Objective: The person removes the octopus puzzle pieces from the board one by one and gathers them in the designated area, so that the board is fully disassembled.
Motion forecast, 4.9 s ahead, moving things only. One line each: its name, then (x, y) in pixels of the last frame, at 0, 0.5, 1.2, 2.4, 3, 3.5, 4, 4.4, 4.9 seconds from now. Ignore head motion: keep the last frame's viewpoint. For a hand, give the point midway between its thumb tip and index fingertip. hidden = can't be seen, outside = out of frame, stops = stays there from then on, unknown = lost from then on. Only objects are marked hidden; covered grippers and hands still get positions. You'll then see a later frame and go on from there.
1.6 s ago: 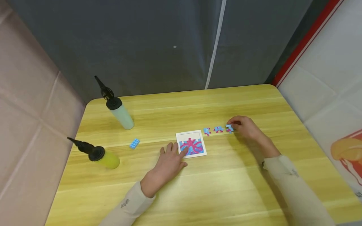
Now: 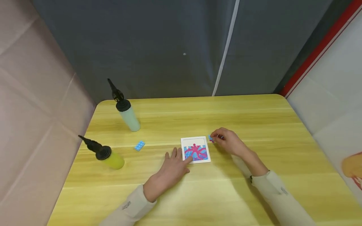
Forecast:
blue and pink edge puzzle piece: (187, 149) (187, 149) (187, 149) (187, 149) (187, 148) (187, 150) (190, 146) (195, 144) (200, 143)
right hand: (213, 139) (203, 142) (194, 145) (191, 147) (190, 148) (189, 149) (193, 145) (198, 143) (203, 142)

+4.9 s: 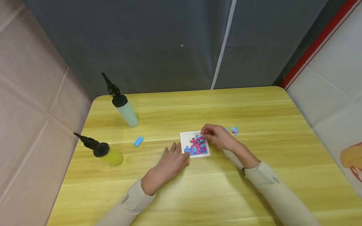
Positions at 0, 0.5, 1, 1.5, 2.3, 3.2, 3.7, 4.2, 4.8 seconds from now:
blue and pink edge puzzle piece: (199, 138) (202, 139) (205, 138) (208, 139) (214, 141) (214, 143) stops
right hand: (202, 137) (206, 138) (209, 138) (213, 138) (217, 140) (217, 141) (207, 141) (197, 142) (197, 141)

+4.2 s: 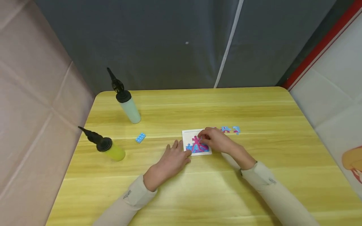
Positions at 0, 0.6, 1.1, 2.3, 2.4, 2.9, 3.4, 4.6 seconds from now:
pink octopus center puzzle piece: (196, 141) (197, 139) (200, 137) (210, 139) (210, 139) (214, 138) (217, 138) (225, 139)
right hand: (199, 140) (200, 139) (204, 138) (212, 138) (213, 138) (216, 138) (220, 138) (229, 139)

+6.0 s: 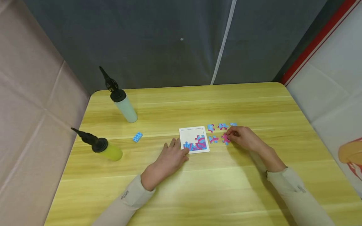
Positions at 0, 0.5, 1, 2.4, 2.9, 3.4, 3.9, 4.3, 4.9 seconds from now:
blue puzzle piece with pink stripes: (201, 138) (201, 138) (201, 138) (201, 138) (203, 137) (208, 136) (212, 135) (216, 135) (220, 136)
right hand: (229, 138) (222, 137) (213, 137) (205, 138) (207, 136) (212, 135) (217, 134) (220, 134) (225, 133)

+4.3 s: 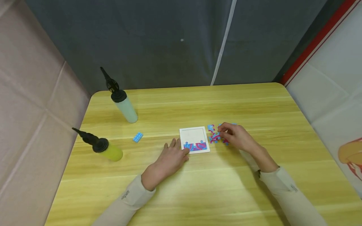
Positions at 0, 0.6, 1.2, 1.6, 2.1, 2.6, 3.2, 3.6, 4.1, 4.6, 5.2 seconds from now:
blue puzzle piece with pink stripes: (216, 136) (220, 136) (223, 136) (225, 136) (228, 135) (232, 136) (237, 137) (238, 138) stops
right hand: (220, 134) (225, 134) (228, 134) (230, 134) (234, 134) (237, 134) (241, 134) (242, 136) (242, 137) (238, 137) (231, 136)

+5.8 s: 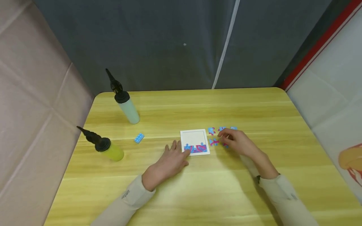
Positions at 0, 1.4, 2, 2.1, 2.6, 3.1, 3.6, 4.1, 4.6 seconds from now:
mostly blue corner puzzle piece: (187, 148) (187, 148) (187, 148) (188, 148) (188, 147) (191, 146) (195, 145) (199, 145) (203, 146)
right hand: (221, 139) (195, 145) (190, 148) (190, 147) (190, 147) (193, 145) (198, 144) (202, 144) (207, 146)

